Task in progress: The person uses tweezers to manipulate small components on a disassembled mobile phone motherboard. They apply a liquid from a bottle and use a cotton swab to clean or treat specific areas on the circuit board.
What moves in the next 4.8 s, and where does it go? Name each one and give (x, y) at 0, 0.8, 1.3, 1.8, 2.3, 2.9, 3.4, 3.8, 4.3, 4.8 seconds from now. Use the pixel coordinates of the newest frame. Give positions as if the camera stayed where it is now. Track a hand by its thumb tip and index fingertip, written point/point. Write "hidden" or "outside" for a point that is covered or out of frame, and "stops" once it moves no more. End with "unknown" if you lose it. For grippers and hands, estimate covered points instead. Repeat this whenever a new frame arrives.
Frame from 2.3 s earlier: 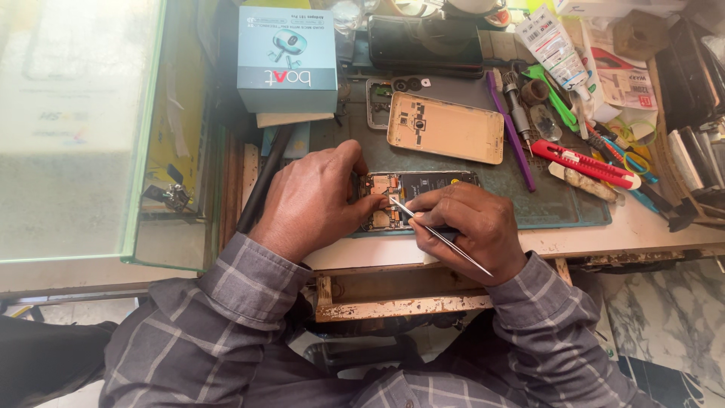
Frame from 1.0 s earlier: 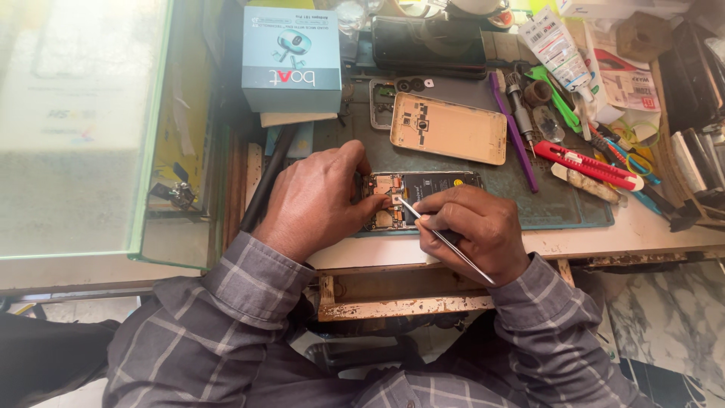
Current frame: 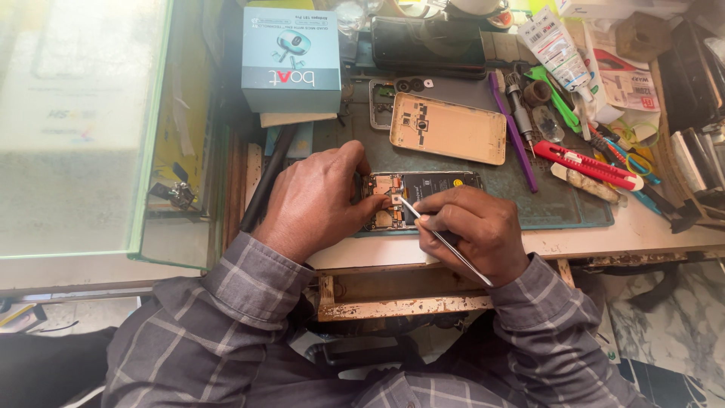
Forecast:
silver metal tweezers: (446, 243) (452, 243) (466, 243) (468, 241) (470, 242) (475, 242) (508, 319) outside (356, 318) (500, 221)
rolled white tissue swab: hidden hidden hidden hidden hidden outside outside outside (276, 379) (443, 205)
left hand: (382, 197)/(356, 174) (385, 196)/(358, 172) (396, 188)/(370, 166) (396, 197)/(371, 166) (400, 196)/(380, 149) (402, 195)/(382, 147) (396, 191)/(377, 146) (379, 192)/(358, 156) (382, 191)/(354, 165) (385, 196)/(357, 170)
right hand: (419, 227)/(431, 225) (424, 229)/(437, 224) (430, 234)/(443, 219) (432, 234)/(441, 214) (432, 233)/(441, 215) (439, 227)/(450, 210) (449, 308)/(428, 275) outside (344, 375)/(355, 358) (472, 217)/(471, 212)

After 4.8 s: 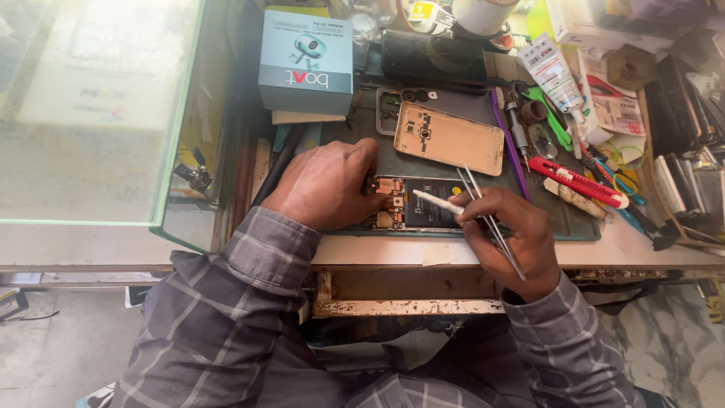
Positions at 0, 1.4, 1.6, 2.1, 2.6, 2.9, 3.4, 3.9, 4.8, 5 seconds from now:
silver metal tweezers: (493, 224) (464, 226) (464, 226) (459, 227) (457, 230) (457, 226) (454, 225) (456, 222) (461, 230) (461, 229)
rolled white tissue swab: (442, 204) (421, 208) (423, 207) (419, 206) (418, 210) (419, 207) (417, 205) (418, 203) (424, 209) (424, 209)
right hand: (466, 220)/(467, 214) (451, 222)/(451, 216) (450, 222)/(451, 216) (450, 224)/(451, 216) (448, 226)/(450, 218) (447, 222)/(448, 214) (447, 222)/(448, 214) (448, 220)/(450, 212) stops

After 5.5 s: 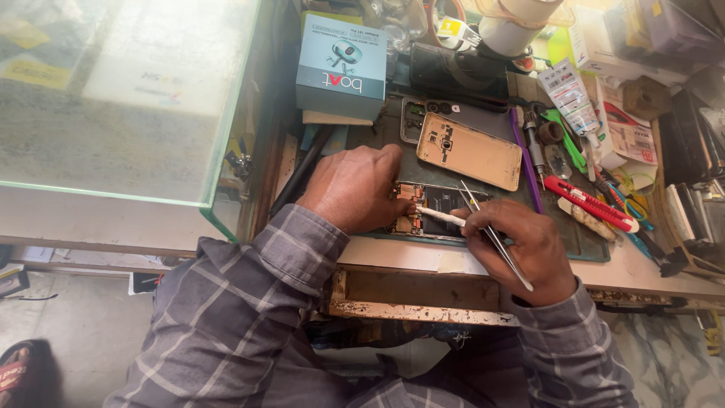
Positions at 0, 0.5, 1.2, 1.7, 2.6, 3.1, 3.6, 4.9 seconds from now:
silver metal tweezers: (495, 237) (594, 192) (552, 149) stops
rolled white tissue swab: (444, 216) (551, 156) (583, 162) (474, 199) (474, 212) (475, 173) (475, 175) (441, 189)
slim black metal tool: hidden hidden hidden hidden hidden (540, 179) (535, 145) (473, 167)
left hand: (408, 202)/(384, 175) (405, 197)/(379, 172) (403, 200)/(380, 177) (452, 218)/(443, 181) (468, 214)/(457, 198) (460, 176)/(446, 164) (396, 176)/(384, 168) (398, 202)/(369, 192)
right hand: (466, 234)/(469, 225) (565, 176)/(565, 166) (578, 177)/(599, 157) (490, 221)/(506, 206) (487, 240)/(475, 199) (468, 194)/(462, 160) (469, 180)/(465, 173) (429, 196)/(434, 195)

